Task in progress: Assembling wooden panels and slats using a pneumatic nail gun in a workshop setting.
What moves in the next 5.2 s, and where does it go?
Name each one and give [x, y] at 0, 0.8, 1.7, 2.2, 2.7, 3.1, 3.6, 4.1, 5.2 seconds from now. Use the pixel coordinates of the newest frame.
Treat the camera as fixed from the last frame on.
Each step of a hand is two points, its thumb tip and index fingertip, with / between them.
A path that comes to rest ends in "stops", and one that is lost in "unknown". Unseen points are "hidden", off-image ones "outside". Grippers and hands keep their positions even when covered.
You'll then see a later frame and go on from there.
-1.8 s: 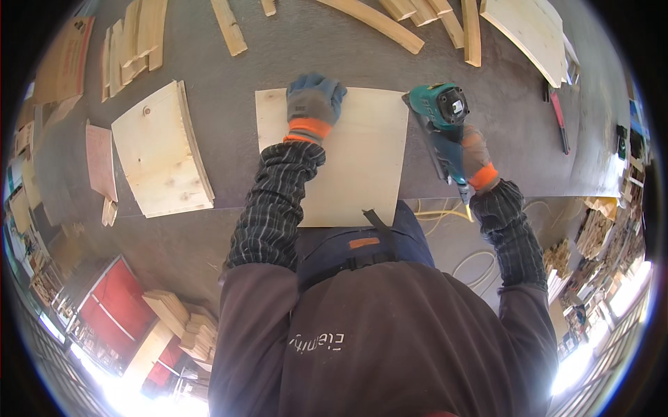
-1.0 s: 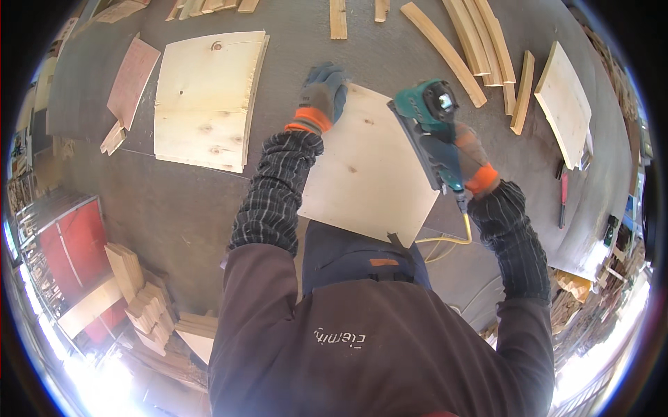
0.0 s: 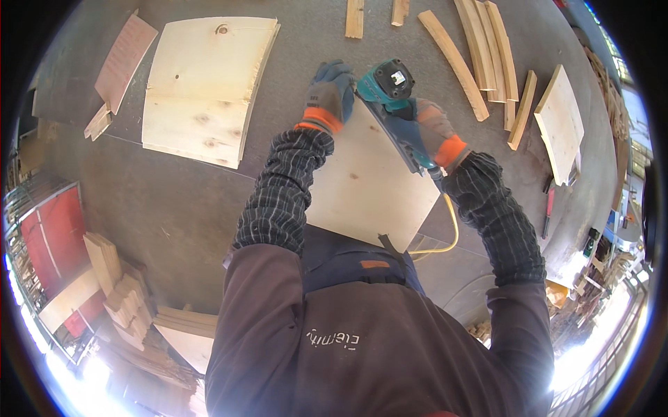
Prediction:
teal pneumatic nail gun: [395, 107] [445, 144] [470, 168] [508, 186] [504, 193] stops
plywood panel with small knots: [367, 177] [367, 168] [370, 167] [375, 170] [369, 158] [396, 154] [554, 121] [563, 127] [563, 127]
left hand: [353, 84]/[355, 77] [350, 82]/[354, 80] [347, 83]/[351, 79] [346, 85]/[352, 78] [300, 174]/[291, 168] [321, 192]/[312, 186] [538, 123]/[532, 123] [317, 168]/[307, 165] [250, 149]/[213, 154]
right hand: [390, 122]/[395, 124] [438, 155]/[436, 153] [465, 179]/[463, 173] [502, 189]/[507, 185] [407, 231]/[414, 225] [424, 231]/[425, 226] [565, 187]/[557, 186] [508, 217]/[512, 212] [430, 201]/[430, 189]

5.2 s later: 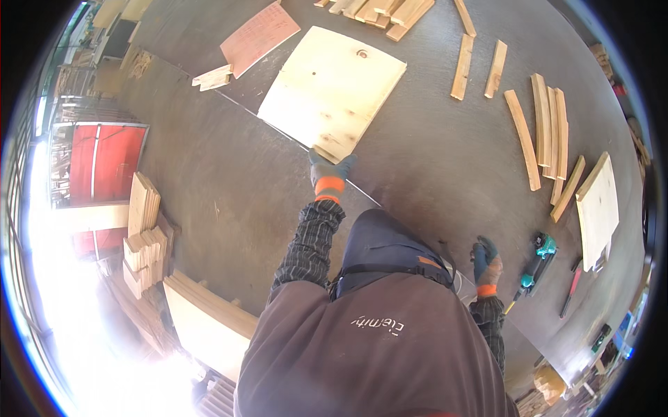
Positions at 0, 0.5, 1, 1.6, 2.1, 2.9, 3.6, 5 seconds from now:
plywood panel with large ringed knot: [331, 92] [324, 91] [345, 94] [408, 110] [468, 121] [471, 120] [508, 129] [500, 161]
long wooden slat: [524, 139] [524, 139] [524, 139] [523, 136] [525, 131] [522, 114] [522, 114] hidden
long wooden slat: [542, 120] [542, 120] [542, 120] [542, 120] [542, 120] [540, 115] [481, 196] [456, 194]
left hand: [352, 156]/[317, 148] [325, 155]/[323, 160] [329, 156]/[338, 158] [357, 180]/[364, 176] [408, 189]/[410, 176] [408, 198]/[407, 188] [455, 204]/[454, 209] [421, 165]/[423, 152]
right hand: [480, 246]/[482, 237] [480, 249]/[482, 240] [512, 224]/[527, 217] [522, 181]/[532, 178] [523, 174]/[531, 171] [541, 155]/[542, 152] [494, 225]/[499, 212] [487, 236]/[494, 222]

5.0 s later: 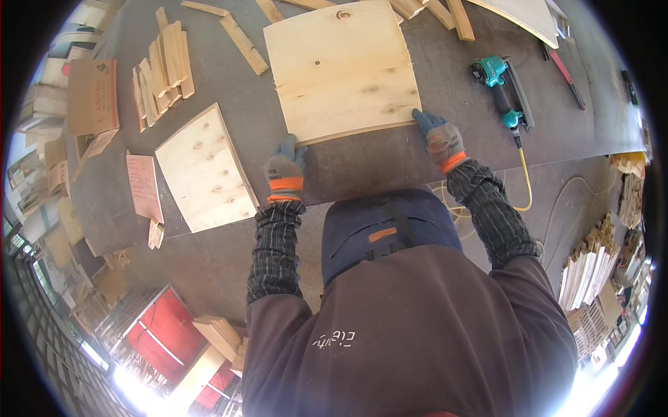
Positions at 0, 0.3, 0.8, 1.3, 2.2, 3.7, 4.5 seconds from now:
teal pneumatic nail gun: [502, 92] [502, 92] [502, 92] [502, 92] [502, 92] [452, 143] [416, 159]
left hand: [305, 146]/[295, 136] [306, 144]/[298, 140] [306, 144]/[299, 140] [303, 145]/[297, 139] [386, 128]/[380, 116] [386, 130]/[381, 118] [304, 146]/[294, 125]
right hand: [428, 128]/[421, 111] [428, 129]/[422, 112] [428, 128]/[423, 117] [428, 125]/[424, 117] [422, 122]/[415, 115] [454, 162]/[444, 146] [422, 180]/[413, 160]

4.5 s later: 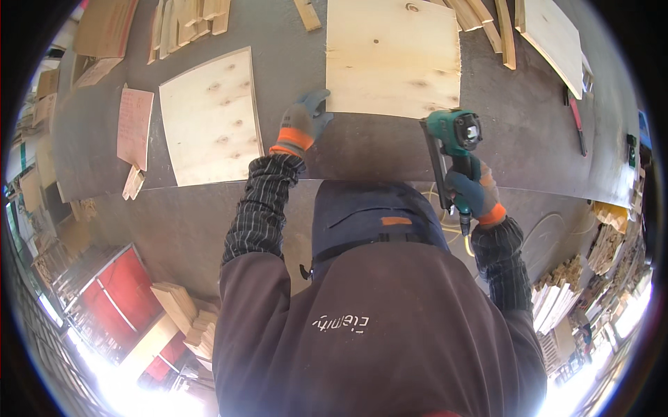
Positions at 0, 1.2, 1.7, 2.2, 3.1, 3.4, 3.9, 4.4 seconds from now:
teal pneumatic nail gun: [455, 154] [378, 123] [430, 132] [463, 141] [509, 129] [520, 142] stops
plywood panel with large ringed knot: [392, 56] [393, 58] [394, 57] [390, 57] [391, 63] [406, 62] stops
left hand: [332, 116]/[328, 93] [334, 112]/[334, 96] [333, 115]/[331, 96] [330, 116]/[328, 97] [346, 131]/[341, 112] [337, 125]/[333, 111] [228, 23]/[206, 22] [219, 12]/[210, 13]
right hand: [456, 175]/[448, 155] [390, 148]/[384, 133] [436, 155]/[427, 143] [462, 163]/[454, 149] [509, 147]/[515, 139] [514, 157]/[512, 157] [476, 131]/[497, 118] [455, 109]/[481, 96]

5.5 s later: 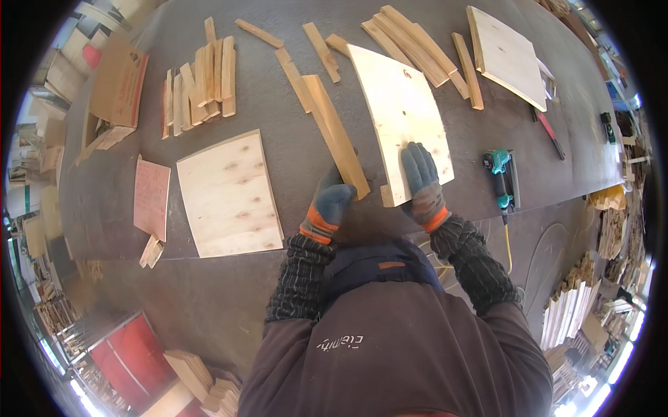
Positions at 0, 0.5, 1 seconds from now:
plywood panel with large ringed knot: [405, 120] [417, 129] [418, 131]
thick wooden slat: [336, 136] [386, 125] [396, 122]
left hand: [350, 188]/[362, 157] [386, 170]/[394, 170] [399, 160]/[406, 156]
right hand: [399, 184]/[407, 152] [399, 204]/[423, 168] [412, 195]/[424, 167]

